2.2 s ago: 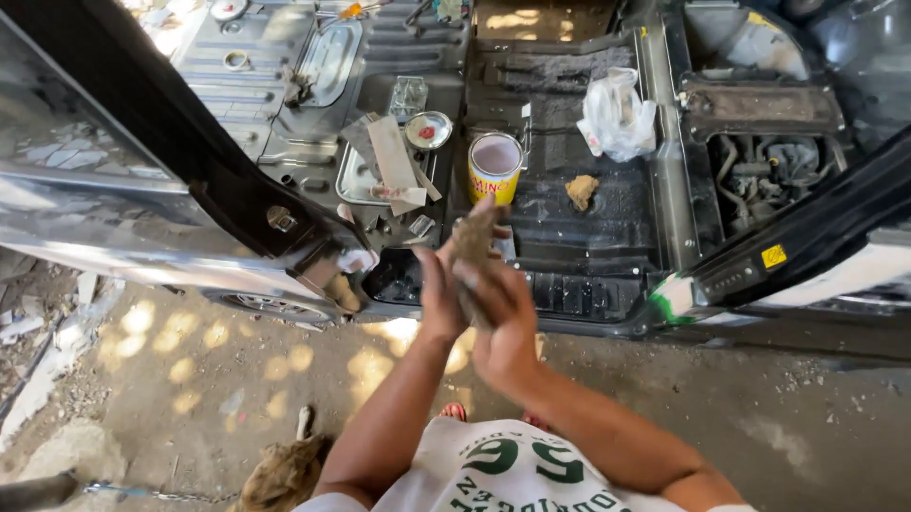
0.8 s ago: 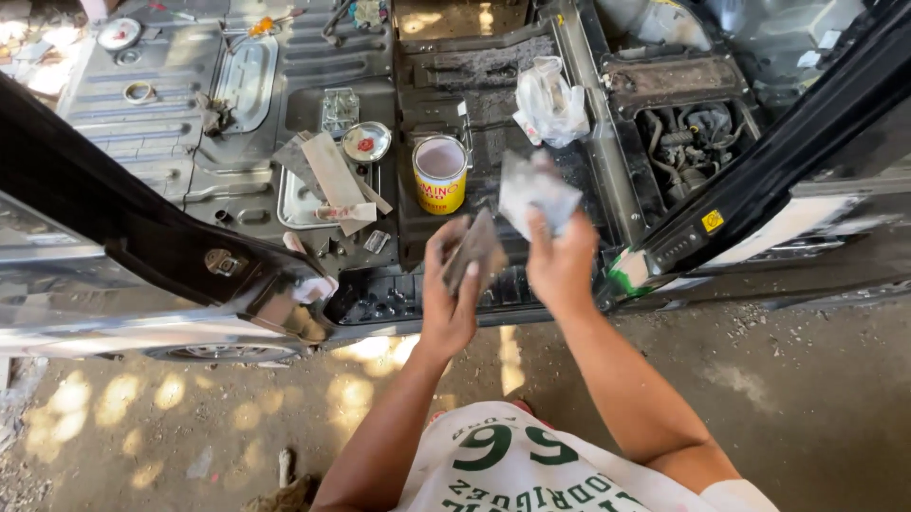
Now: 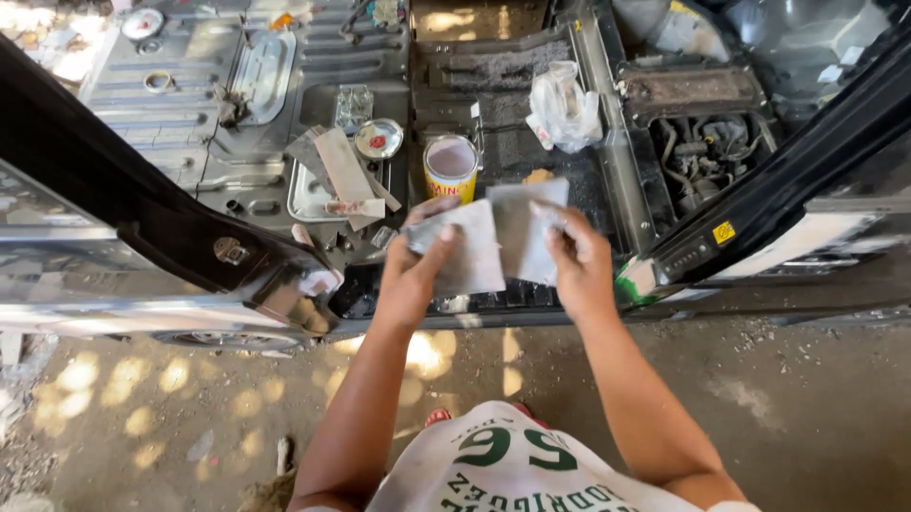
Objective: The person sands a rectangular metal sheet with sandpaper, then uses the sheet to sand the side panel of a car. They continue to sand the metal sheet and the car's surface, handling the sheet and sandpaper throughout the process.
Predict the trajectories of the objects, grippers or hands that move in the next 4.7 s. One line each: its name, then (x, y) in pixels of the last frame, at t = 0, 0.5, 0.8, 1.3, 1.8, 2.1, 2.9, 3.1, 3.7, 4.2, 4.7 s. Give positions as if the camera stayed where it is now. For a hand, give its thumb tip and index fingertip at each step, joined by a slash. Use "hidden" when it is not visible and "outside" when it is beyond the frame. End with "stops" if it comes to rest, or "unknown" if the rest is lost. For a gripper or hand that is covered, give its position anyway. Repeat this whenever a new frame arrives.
rectangular metal sheet: (458, 249) (398, 229) (390, 229) (460, 205) (492, 265) (431, 238) (428, 235) (418, 235) (426, 240) (421, 233) (425, 226)
rectangular metal sheet: (530, 225) (410, 186) (400, 188) (459, 155) (498, 202) (539, 207) (456, 296) (459, 289) (458, 298) (462, 278) (459, 280)
left hand: (449, 231)/(458, 213) (379, 205)/(385, 221) (353, 214)/(369, 216) (460, 235)/(485, 265) (472, 258)/(473, 242) (417, 231)/(434, 213) (381, 265)/(453, 191) (373, 268)/(450, 194) (380, 274)/(456, 198) (385, 257)/(439, 194) (377, 252)/(451, 185)
right hand: (541, 224)/(530, 199) (480, 308)/(491, 325) (480, 324)/(474, 306) (439, 289)/(442, 253) (523, 234)/(510, 203) (537, 225)/(528, 224) (454, 282)/(437, 257) (445, 263)/(440, 256) (463, 279)/(436, 262) (456, 262)/(435, 255) (460, 265)/(439, 245)

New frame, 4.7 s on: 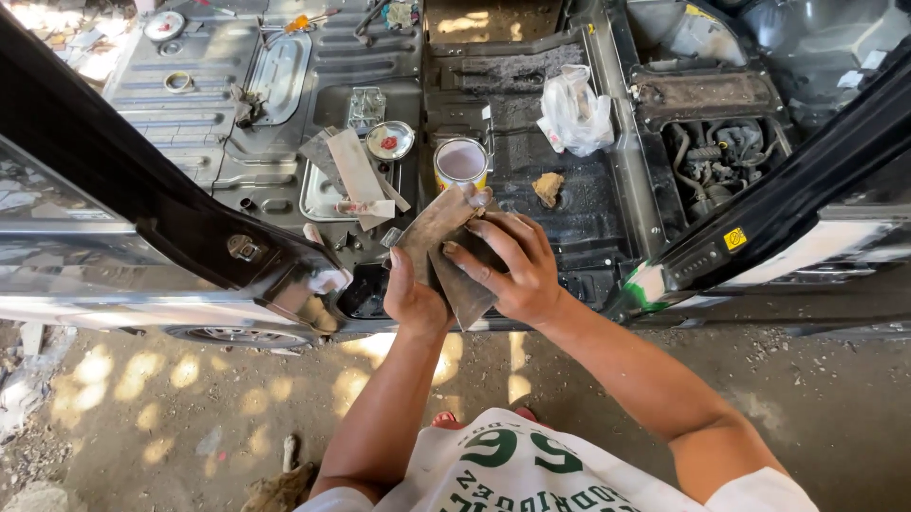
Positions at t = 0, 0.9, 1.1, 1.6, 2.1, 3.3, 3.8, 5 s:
rectangular metal sheet: (434, 228) (439, 218) (455, 213) (441, 205) (433, 205) (440, 216) (460, 225) (443, 218)
rectangular metal sheet: (467, 282) (460, 290) (466, 260) (460, 234) (459, 212) (468, 211) (495, 194) (468, 227)
left hand: (386, 252)/(460, 188) (402, 247)/(463, 170) (424, 262)/(473, 181) (434, 249)/(451, 188) (437, 237)/(434, 183) (443, 245)/(440, 179) (464, 253)/(464, 184) (417, 258)/(467, 176)
right hand: (468, 266)/(448, 247) (450, 280)/(441, 258) (472, 259)/(453, 227) (458, 229)/(439, 204) (453, 225)/(446, 205) (459, 227)/(458, 203) (484, 221)/(478, 197) (456, 232)/(454, 198)

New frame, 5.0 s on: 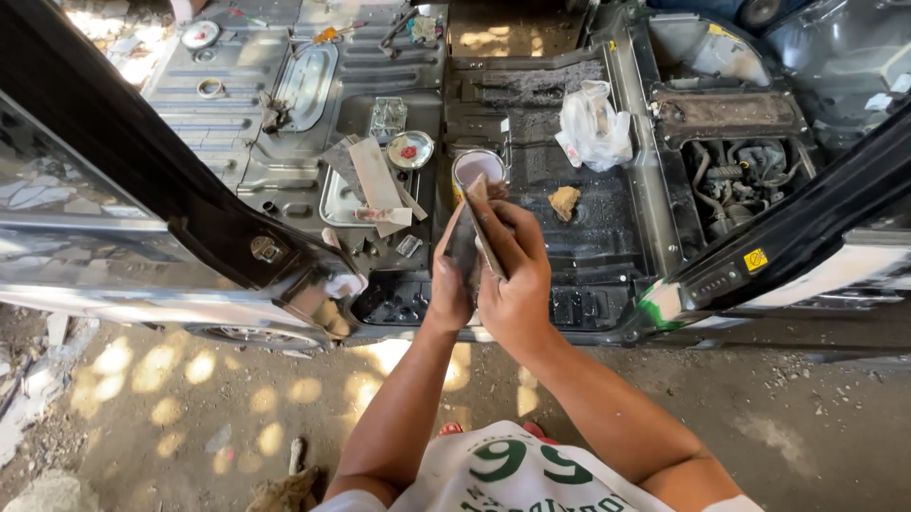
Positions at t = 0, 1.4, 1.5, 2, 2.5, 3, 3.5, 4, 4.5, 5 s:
rectangular metal sheet: (463, 228) (450, 234) (447, 235) (437, 232) (451, 224) (439, 212) (471, 205) (470, 200) (470, 205) (457, 218)
rectangular metal sheet: (487, 238) (449, 330) (447, 328) (451, 321) (468, 276) (458, 305) (460, 266) (468, 254) (476, 243) (477, 230)
left hand: (437, 266)/(487, 188) (424, 206)/(482, 198) (419, 214)/(469, 193) (414, 227)/(439, 189) (427, 227)/(446, 184) (363, 205)/(432, 161) (443, 237)/(502, 201) (434, 219)/(481, 184) (446, 220)/(496, 220) (460, 237)/(468, 193)
right hand: (475, 242)/(475, 208) (465, 309)/(419, 311) (458, 312)/(419, 309) (441, 323)/(421, 302) (465, 270)/(444, 243) (460, 302)/(432, 280) (478, 251)/(447, 226) (475, 255)/(450, 219) (475, 244)/(457, 218) (470, 231)/(459, 201)

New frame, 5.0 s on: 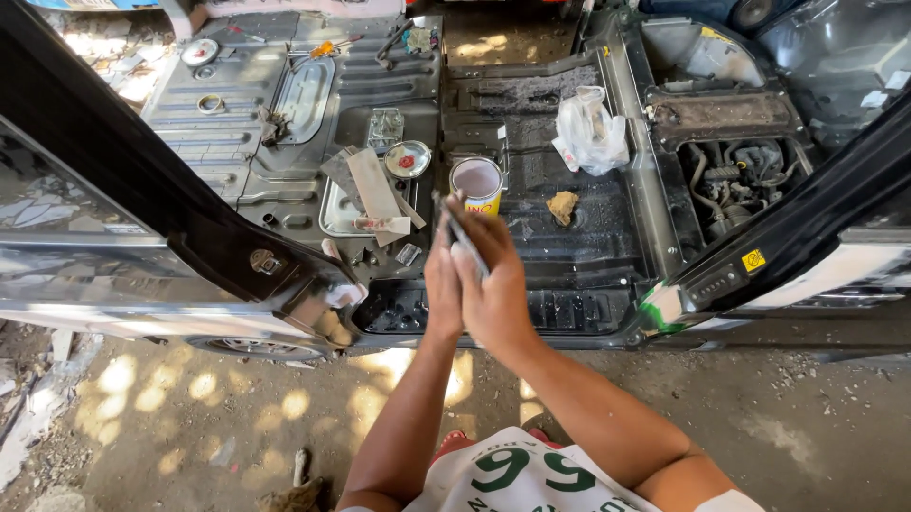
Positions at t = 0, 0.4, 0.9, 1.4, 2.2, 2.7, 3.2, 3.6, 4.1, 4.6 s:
rectangular metal sheet: (450, 228) (473, 240) (492, 267) (577, 322) (457, 233) (413, 206) (536, 225) (459, 197) (485, 232) (429, 198)
rectangular metal sheet: (468, 239) (491, 219) (532, 196) (582, 197) (549, 231) (428, 153) (554, 158) (542, 175) (516, 217) (468, 283)
left hand: (452, 247)/(460, 203) (480, 262)/(488, 223) (489, 274)/(492, 234) (589, 330)/(598, 297) (429, 220)/(451, 241) (389, 186)/(395, 194) (521, 232)/(535, 215) (456, 212)/(469, 202) (479, 235)/(414, 174) (399, 219)/(435, 131)
right hand: (461, 240)/(450, 211) (480, 231)/(478, 196) (518, 211)/(529, 200) (607, 186)/(581, 157) (566, 247)/(562, 216) (495, 301)/(506, 322) (523, 219)/(522, 201) (484, 298)/(484, 267) (541, 241)/(515, 208) (483, 313)/(458, 267)

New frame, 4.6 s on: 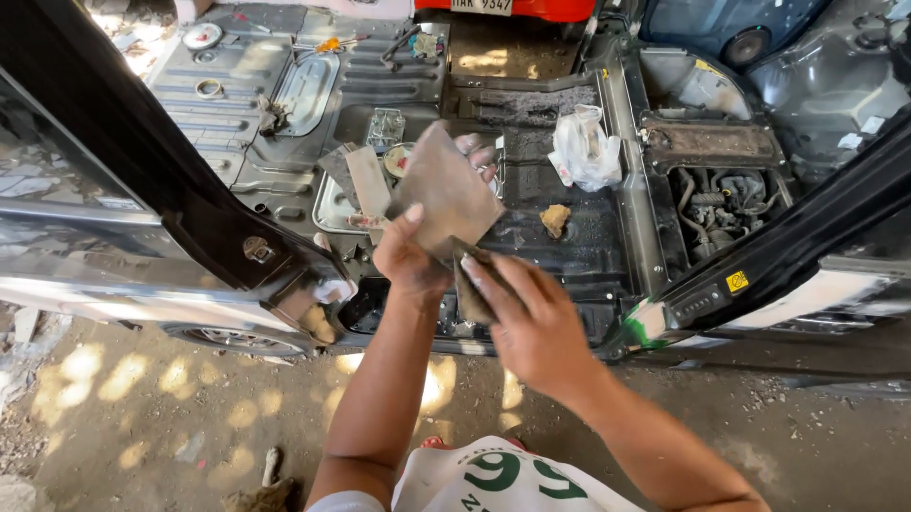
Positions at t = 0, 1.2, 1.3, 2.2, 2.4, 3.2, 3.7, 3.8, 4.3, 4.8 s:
rectangular metal sheet: (444, 195) (448, 202) (451, 203) (458, 237) (453, 239) (499, 260) (474, 222) (468, 219) (472, 227) (450, 242)
rectangular metal sheet: (474, 282) (478, 314) (477, 314) (468, 333) (459, 333) (540, 183) (495, 265) (478, 295) (483, 250) (511, 268)
left hand: (415, 212)/(455, 131) (377, 184)/(449, 122) (371, 184)/(453, 120) (349, 231)/(488, 167) (335, 244)/(483, 174) (497, 247)/(498, 195) (448, 216)/(492, 191) (405, 203)/(481, 171) (451, 217)/(511, 230) (466, 255)/(451, 201)
right hand: (488, 311)/(466, 265) (487, 315)/(450, 293) (492, 314)/(450, 292) (455, 329)/(436, 304) (446, 329)/(429, 304) (538, 199)/(539, 155) (493, 269)/(477, 232) (474, 298)/(455, 269) (482, 246)/(470, 208) (519, 270)/(482, 260)

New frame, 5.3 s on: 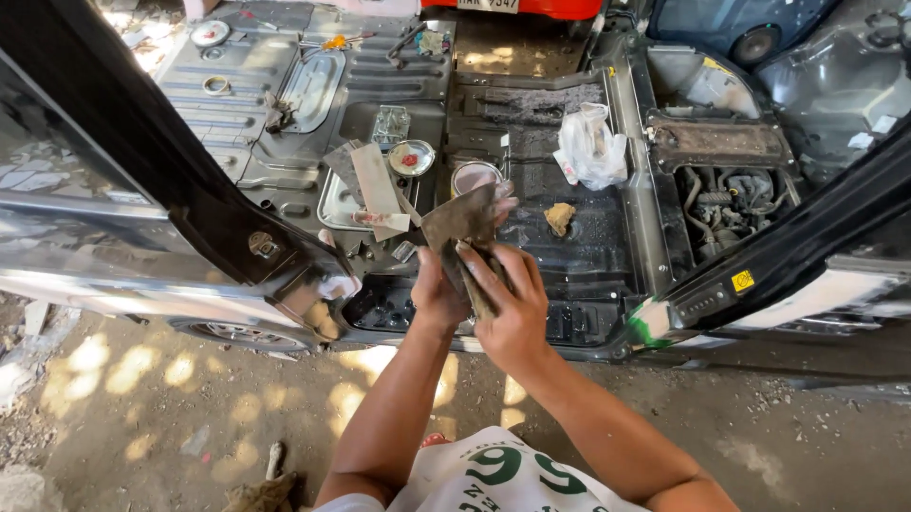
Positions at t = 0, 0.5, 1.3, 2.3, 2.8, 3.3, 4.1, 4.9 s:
rectangular metal sheet: (460, 223) (484, 261) (519, 278) (452, 344) (470, 309) (446, 276) (390, 207) (390, 207)
rectangular metal sheet: (480, 282) (552, 194) (576, 265) (509, 316) (515, 313) (519, 311) (538, 297) (565, 295)
small folded sandpaper piece: (403, 252) (403, 252) (403, 252) (403, 252) (403, 252) (403, 252) (406, 250) (431, 246)
left hand: (415, 259)/(485, 194) (498, 264)/(507, 231) (532, 251)/(529, 227) (425, 361)/(441, 333) (477, 308)/(478, 308) (448, 269)/(450, 267) (408, 255)/(390, 254) (439, 244)/(429, 246)
right hand: (476, 275)/(462, 249) (542, 202)/(569, 184) (594, 255)/(583, 240) (517, 335)/(512, 311) (512, 410)/(506, 407) (521, 317)/(521, 311) (537, 294)/(552, 287) (562, 285)/(573, 262)

